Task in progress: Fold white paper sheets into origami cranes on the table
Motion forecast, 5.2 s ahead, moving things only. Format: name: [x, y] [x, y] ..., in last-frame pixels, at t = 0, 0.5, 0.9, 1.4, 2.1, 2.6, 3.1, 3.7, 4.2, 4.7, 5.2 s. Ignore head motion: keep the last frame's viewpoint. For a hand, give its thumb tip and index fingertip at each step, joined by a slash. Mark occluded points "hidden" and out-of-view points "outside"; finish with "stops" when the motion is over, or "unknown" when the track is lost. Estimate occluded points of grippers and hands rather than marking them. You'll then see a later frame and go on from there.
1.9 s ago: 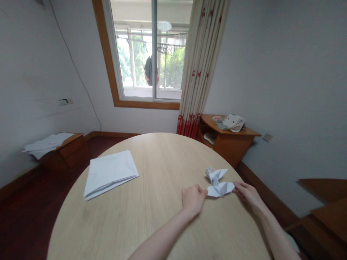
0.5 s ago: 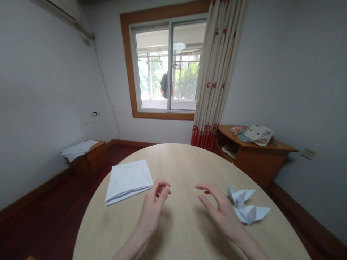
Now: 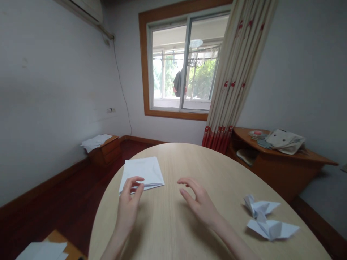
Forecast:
white square paper sheet: [142, 173] [142, 173] [142, 173] [142, 172] [142, 174] [156, 156] [182, 190] [186, 213] [185, 216] stops
left hand: [142, 183]/[143, 181] [135, 193]/[137, 190] [139, 198]/[144, 197] [140, 199]/[145, 199] [140, 199]/[144, 199] [142, 193]/[145, 186] [148, 188]/[151, 183] [172, 202]/[180, 202] [181, 210]/[186, 198] [182, 220]/[186, 202] [181, 223]/[188, 208]
right hand: [182, 188]/[178, 185] [154, 183]/[148, 179] [148, 187]/[145, 181] [151, 187]/[147, 188] [154, 177]/[151, 177] [175, 167]/[170, 165] [202, 218]/[188, 207] [199, 228]/[190, 215] [191, 216]/[185, 202] [192, 225]/[187, 206] [193, 226]/[189, 205]

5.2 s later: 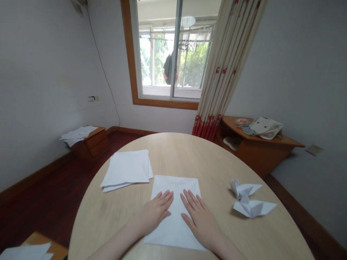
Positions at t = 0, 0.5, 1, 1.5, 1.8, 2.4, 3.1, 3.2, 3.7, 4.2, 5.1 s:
white square paper sheet: [176, 208] [176, 206] [177, 202] [177, 204] [178, 205] [180, 201] [180, 201] [180, 201] [180, 201] [178, 201] [177, 202]
left hand: [171, 213]/[178, 198] [170, 215]/[179, 206] [160, 240]/[176, 205] [163, 221]/[174, 208] [167, 222]/[176, 217] [162, 198]/[160, 208] [163, 205]/[158, 180] [163, 206]/[158, 177] [165, 204]/[170, 186] [172, 210]/[174, 194] [170, 215]/[174, 196]
right hand: [182, 214]/[179, 195] [184, 214]/[175, 202] [184, 217]/[177, 201] [190, 219]/[176, 208] [191, 220]/[177, 213] [219, 198]/[189, 211] [195, 203]/[198, 192] [196, 204]/[203, 187] [194, 204]/[199, 184] [184, 213]/[180, 198] [187, 215]/[180, 198]

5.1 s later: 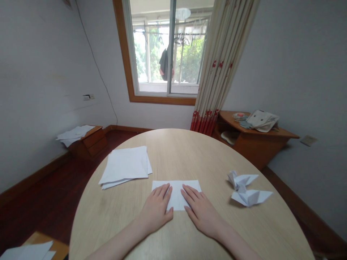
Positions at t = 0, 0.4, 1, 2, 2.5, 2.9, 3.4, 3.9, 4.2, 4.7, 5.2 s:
white square paper sheet: [177, 195] [177, 195] [177, 195] [177, 196] [177, 195] [177, 196] [178, 203] [178, 204] [178, 203] [179, 203] [181, 205]
left hand: [170, 208]/[173, 189] [167, 208]/[173, 190] [165, 213]/[171, 192] [156, 215]/[165, 189] [161, 210]/[164, 188] [173, 209]/[172, 182] [175, 216]/[176, 188] [175, 222]/[176, 190] [175, 222]/[176, 189] [176, 223]/[177, 185] [176, 226]/[176, 182]
right hand: [186, 207]/[179, 191] [189, 205]/[181, 192] [194, 204]/[184, 192] [201, 205]/[190, 191] [198, 202]/[189, 191] [189, 205]/[185, 197] [186, 216]/[185, 186] [185, 217]/[183, 187] [186, 215]/[183, 187] [189, 209]/[187, 186] [195, 206]/[191, 182]

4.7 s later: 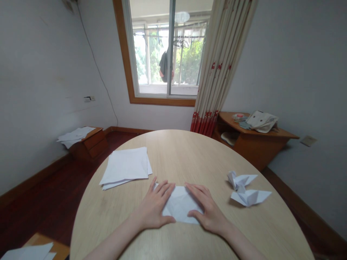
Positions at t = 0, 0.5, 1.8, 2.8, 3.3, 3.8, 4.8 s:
left hand: [176, 223]/[177, 185] [176, 226]/[176, 182] [176, 223]/[178, 198] [170, 200]/[168, 205] [168, 206]/[178, 198] [162, 202]/[176, 198] [172, 239]/[178, 197]
right hand: [189, 209]/[186, 186] [194, 206]/[191, 182] [199, 189]/[191, 191] [208, 183]/[202, 181] [206, 187]/[201, 182] [203, 199]/[187, 189] [195, 209]/[183, 200]

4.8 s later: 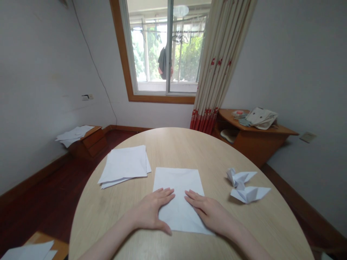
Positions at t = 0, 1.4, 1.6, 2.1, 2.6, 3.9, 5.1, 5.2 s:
white square paper sheet: [178, 197] [178, 192] [179, 190] [179, 192] [178, 189] [177, 192] stops
left hand: [171, 236]/[177, 194] [163, 208]/[169, 207] [163, 200]/[169, 201] [166, 213]/[169, 195] [164, 199]/[168, 195] [160, 192]/[152, 202] [163, 199]/[157, 170] [163, 198]/[157, 170]
right hand: [195, 207]/[182, 198] [189, 227]/[180, 201] [193, 233]/[182, 201] [194, 226]/[184, 201] [201, 214]/[185, 199] [194, 195]/[199, 209] [193, 190]/[197, 191] [194, 189]/[196, 186]

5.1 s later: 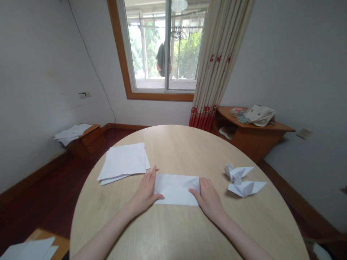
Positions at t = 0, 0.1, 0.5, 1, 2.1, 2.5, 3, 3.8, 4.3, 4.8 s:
left hand: [162, 194]/[156, 166] [162, 193]/[156, 166] [161, 192]/[168, 176] [174, 196]/[172, 183] [170, 199]/[169, 179] [167, 199]/[169, 181] [160, 201]/[166, 181] [153, 202]/[163, 180] stops
right hand: [192, 185]/[195, 186] [192, 185]/[195, 181] [192, 186]/[189, 176] [187, 197]/[180, 184] [181, 197]/[178, 182] [184, 197]/[181, 181] [191, 197]/[185, 180] [201, 199]/[194, 178] stops

